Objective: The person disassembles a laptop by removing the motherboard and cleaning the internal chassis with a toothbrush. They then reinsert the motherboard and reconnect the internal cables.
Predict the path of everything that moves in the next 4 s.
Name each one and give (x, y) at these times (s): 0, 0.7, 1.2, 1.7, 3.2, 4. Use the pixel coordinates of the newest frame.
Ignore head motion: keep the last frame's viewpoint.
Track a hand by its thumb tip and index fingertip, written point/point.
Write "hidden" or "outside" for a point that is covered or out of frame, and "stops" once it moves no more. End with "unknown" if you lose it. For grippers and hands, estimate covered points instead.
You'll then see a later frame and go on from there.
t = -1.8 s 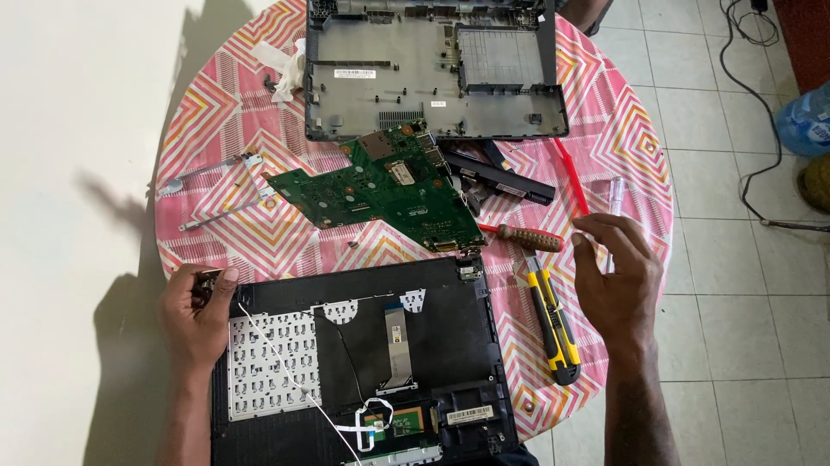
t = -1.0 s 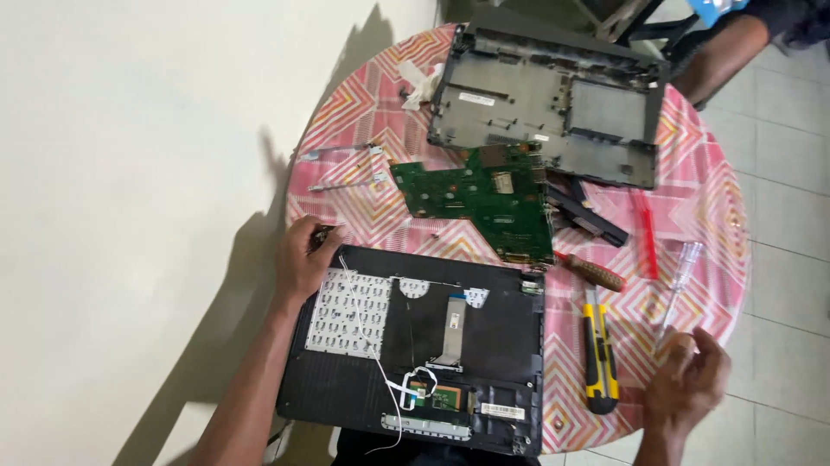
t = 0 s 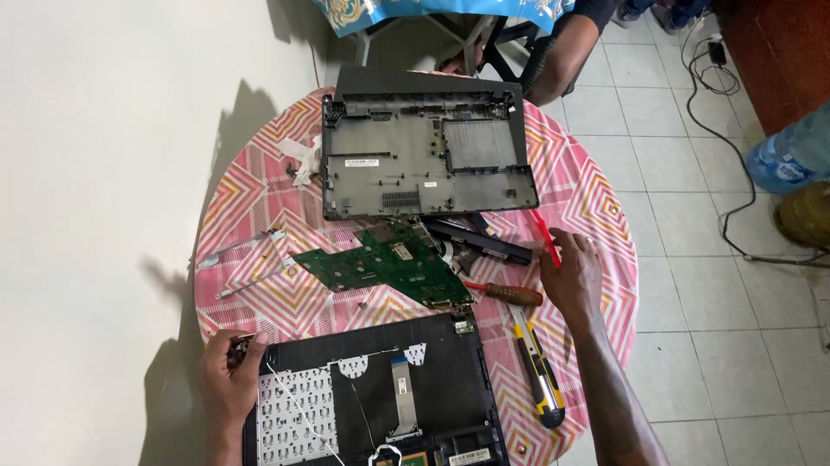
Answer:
red toothbrush: (549, 242) (530, 356) (453, 362) (427, 373) (491, 369) (506, 367)
right hand: (544, 249)/(551, 228) (522, 400)/(524, 375) (455, 398)/(451, 369) (443, 398)/(430, 375) (504, 404)/(497, 382) (525, 391)/(513, 371)

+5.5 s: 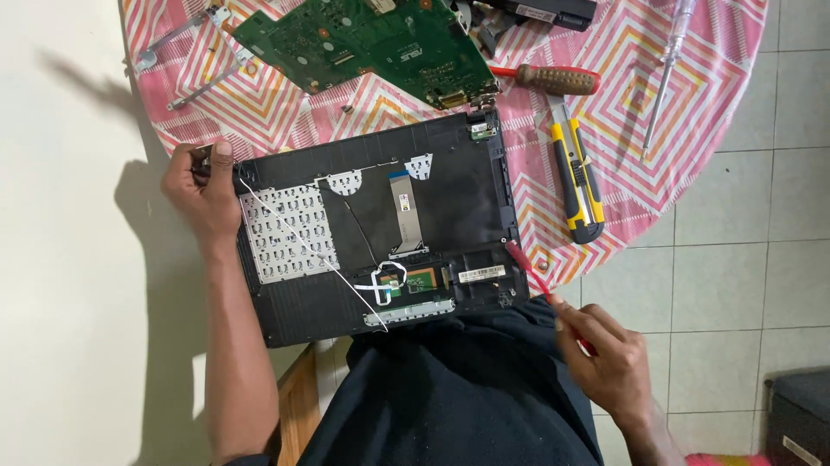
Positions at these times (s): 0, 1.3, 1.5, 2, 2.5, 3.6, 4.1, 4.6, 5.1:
red toothbrush: (547, 294) (551, 268) (537, 267) (477, 256) (397, 209) (272, 212) (264, 222) (259, 216) (262, 198)
left hand: (222, 146)/(219, 172) (217, 148)/(220, 169) (217, 145)/(213, 174) (214, 145)/(218, 162) (204, 147)/(209, 163) (215, 226)/(186, 185) (214, 229)/(177, 188) stops
right hand: (560, 333)/(558, 305) (523, 298)/(548, 278) (521, 300)/(544, 271) (488, 287)/(488, 256) (421, 232)/(407, 215) (297, 227)/(283, 216) (285, 235)/(274, 228) (280, 227)/(266, 219) (292, 211)/(277, 208)

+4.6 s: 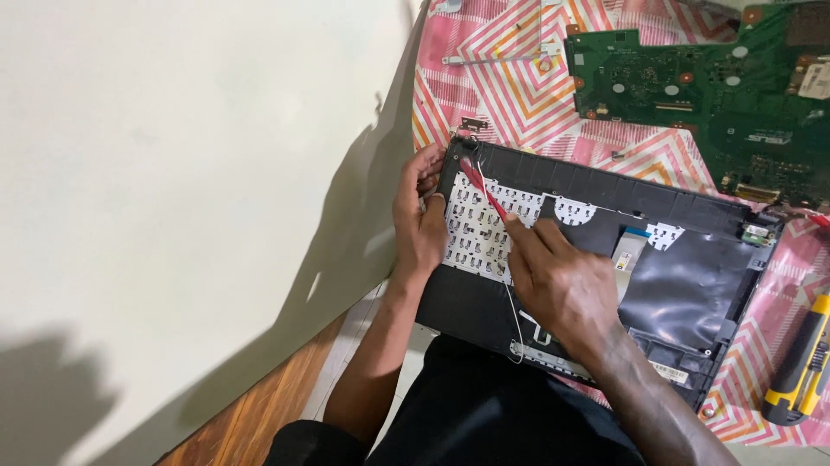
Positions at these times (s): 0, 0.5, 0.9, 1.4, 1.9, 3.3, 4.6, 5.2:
red toothbrush: (502, 214) (509, 198) (532, 199) (522, 202) (676, 240) (806, 327) (468, 291) (484, 325)
black laptop keyboard chassis: (593, 272) (595, 268) (597, 269) (596, 274) (589, 275) (588, 279) (564, 260) (571, 263)
left hand: (435, 195)/(435, 143) (436, 195)/(439, 143) (435, 198)/(438, 147) (438, 197)/(441, 147) (439, 196)/(446, 151) (428, 217)/(433, 190) (399, 288)/(413, 272) (401, 287)/(411, 271)
right hand: (518, 235)/(504, 219) (531, 226)/(516, 213) (550, 223)/(541, 216) (538, 228)/(524, 214) (669, 265)/(687, 247) (706, 299)/(744, 270) (482, 329)/(470, 299) (501, 357)/(490, 326)

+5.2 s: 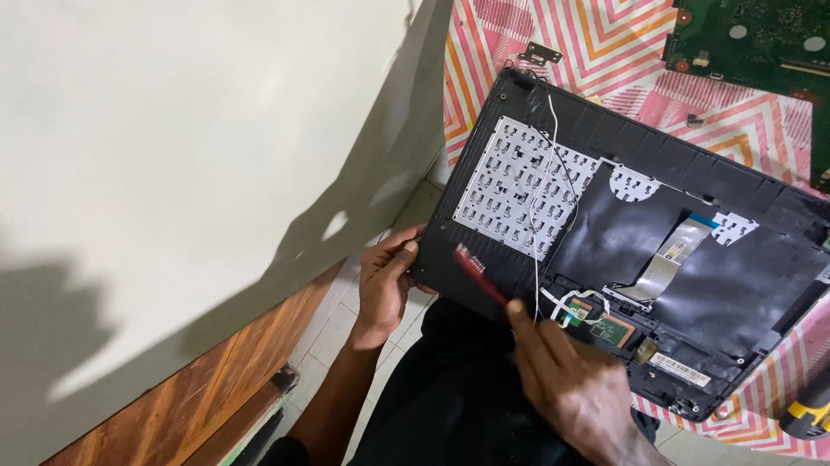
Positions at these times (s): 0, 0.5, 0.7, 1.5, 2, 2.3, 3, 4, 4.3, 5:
red toothbrush: (504, 300) (557, 301) (501, 274) (600, 270) (536, 241) (528, 203) (543, 136) (579, 185) (567, 233) (586, 199)
black laptop keyboard chassis: (615, 243) (621, 244) (621, 242) (633, 241) (629, 246) (632, 244) (633, 246) (628, 251) stops
left hand: (413, 244)/(427, 226) (429, 240)/(441, 226) stops
right hand: (517, 336)/(513, 303) (568, 329)/(565, 306) (522, 313)/(514, 280) (597, 303)/(598, 277) (552, 267)/(549, 233) (540, 229)/(537, 194) (567, 180)/(558, 139) (580, 225)/(583, 189) (581, 267)/(586, 232) (608, 234)/(602, 208)

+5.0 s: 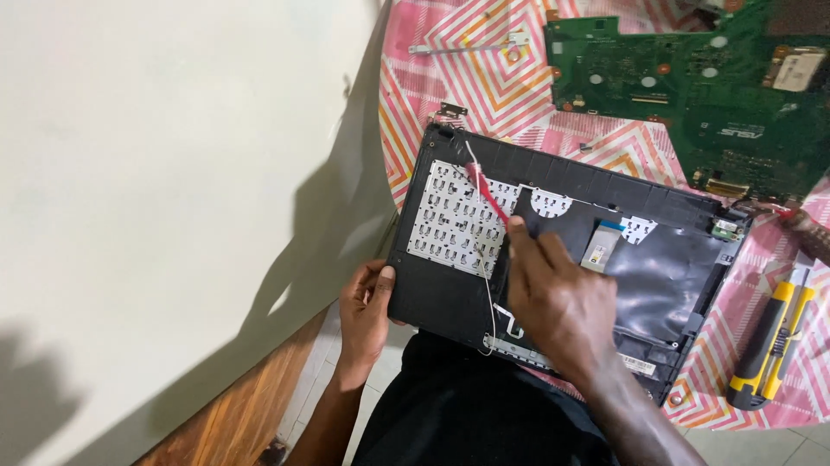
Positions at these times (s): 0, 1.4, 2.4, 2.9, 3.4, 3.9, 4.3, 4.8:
red toothbrush: (504, 219) (662, 259) (690, 352) (681, 360) (675, 361) (707, 363) (674, 341) (648, 317)
left hand: (386, 270)/(396, 263) (392, 267)/(401, 268) (393, 254)/(397, 256) (396, 251)/(401, 256) (415, 246)/(408, 226) (627, 239)/(631, 232) (593, 342)/(604, 344) (582, 344)/(592, 349)
right hand: (527, 245)/(519, 225) (668, 290)/(670, 267) (683, 385)/(691, 357) (685, 387)/(692, 363) (683, 387)/(698, 364) (699, 390)/(726, 370) (684, 372)/(693, 340) (678, 338)/(678, 313)

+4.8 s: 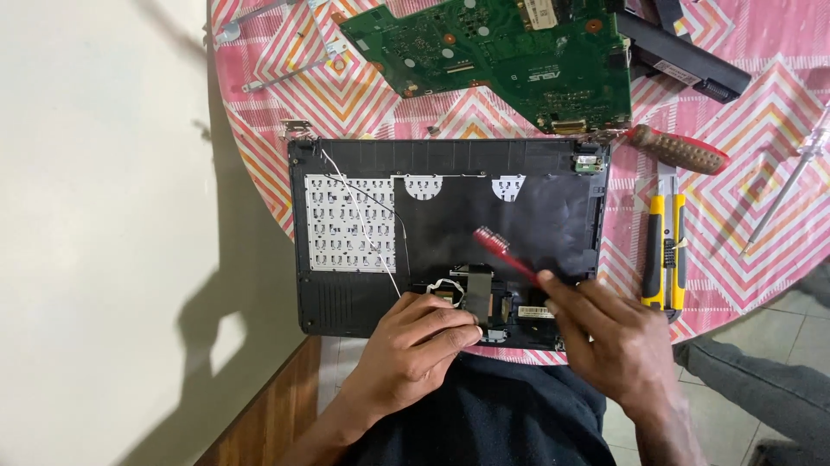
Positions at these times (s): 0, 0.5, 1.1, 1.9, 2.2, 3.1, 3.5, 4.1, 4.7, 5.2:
red toothbrush: (534, 277) (625, 240) (590, 247) (566, 332) (788, 186) (799, 56) (782, 88) stops
green laptop motherboard: (508, 48) (508, 48) (508, 48) (508, 48) (508, 48) (508, 48) (506, 41) (532, 89) (529, 150) (543, 184)
left hand: (470, 330)/(477, 333) (468, 325)/(476, 324) (497, 299)/(506, 282) (497, 294)/(498, 248) (498, 294)/(497, 252) (394, 142)/(348, 72) (378, 74)/(336, 11) (411, 114)/(335, 59) (423, 154)/(366, 122) (419, 181)/(375, 176)
right hand: (564, 289)/(553, 267) (614, 269)/(618, 243) (601, 275)/(605, 248) (590, 369)/(592, 335) (799, 246)/(826, 220) (777, 114)/(807, 75) (645, 138)/(638, 107) (623, 148)/(631, 132) (595, 164)/(604, 144) (612, 154)/(612, 154)

